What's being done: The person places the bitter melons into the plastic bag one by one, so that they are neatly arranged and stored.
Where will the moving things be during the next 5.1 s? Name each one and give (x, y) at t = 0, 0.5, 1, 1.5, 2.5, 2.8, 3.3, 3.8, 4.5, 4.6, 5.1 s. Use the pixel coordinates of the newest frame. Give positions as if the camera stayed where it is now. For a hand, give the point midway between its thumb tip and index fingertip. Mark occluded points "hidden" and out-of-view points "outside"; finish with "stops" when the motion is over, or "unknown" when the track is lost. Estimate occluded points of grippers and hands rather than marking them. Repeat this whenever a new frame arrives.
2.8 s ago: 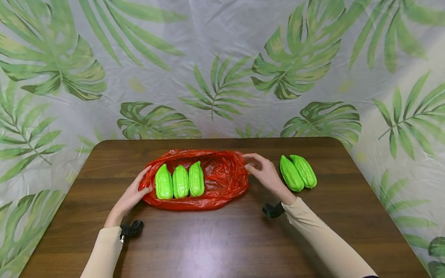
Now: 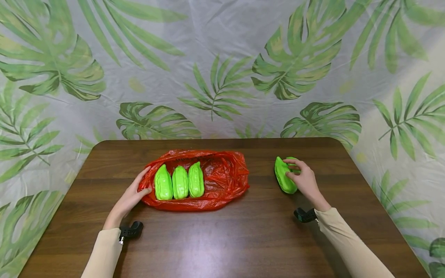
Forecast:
green bitter melon: (284, 176) (278, 177) (275, 177) (275, 177) (270, 170) (267, 167) (260, 165) (253, 164) (237, 167) (236, 167) (226, 171)
right hand: (287, 166) (281, 169) (274, 169) (274, 170) (271, 163) (268, 160) (262, 158) (254, 157) (239, 160) (237, 161) (228, 165)

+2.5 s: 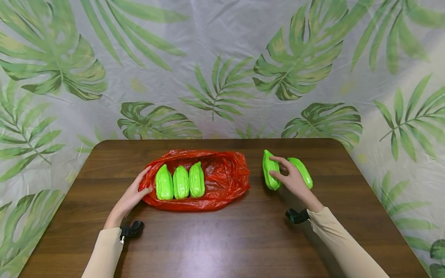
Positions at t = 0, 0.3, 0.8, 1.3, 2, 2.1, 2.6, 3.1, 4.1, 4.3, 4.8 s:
green bitter melon: (271, 171) (267, 168) (261, 165) (254, 164) (238, 167) (237, 168) (227, 171) (218, 175) (212, 179) stops
right hand: (272, 163) (269, 160) (263, 159) (255, 157) (240, 160) (238, 161) (229, 166) (220, 169) (213, 174) (214, 174) (224, 169)

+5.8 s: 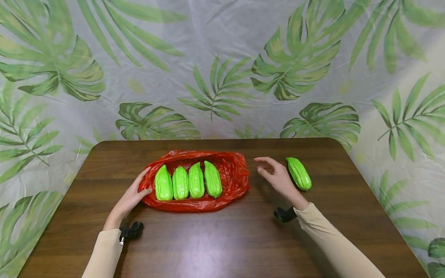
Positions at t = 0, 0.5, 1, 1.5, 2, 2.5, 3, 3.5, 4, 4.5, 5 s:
green bitter melon: (299, 174) (299, 174) (299, 174) (299, 174) (299, 173) (299, 174) (299, 173) (298, 174) (291, 170) (282, 168) (273, 166)
right hand: (258, 163) (271, 163) (281, 160) (291, 161) (295, 163) (296, 167) (296, 168) (296, 168) (289, 165) (280, 163) (272, 161)

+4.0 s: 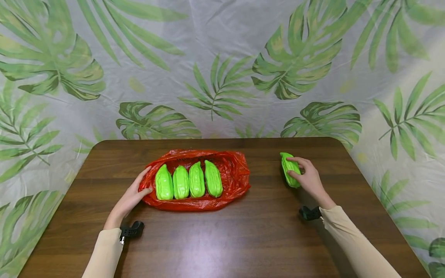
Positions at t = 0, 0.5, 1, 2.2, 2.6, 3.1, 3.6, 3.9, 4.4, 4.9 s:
green bitter melon: (291, 170) (282, 168) (274, 166) (242, 168) (236, 171) (230, 173) (226, 176) stops
right hand: (290, 164) (281, 162) (273, 160) (242, 164) (234, 166) (230, 168) (227, 169) (228, 172) (236, 170) unknown

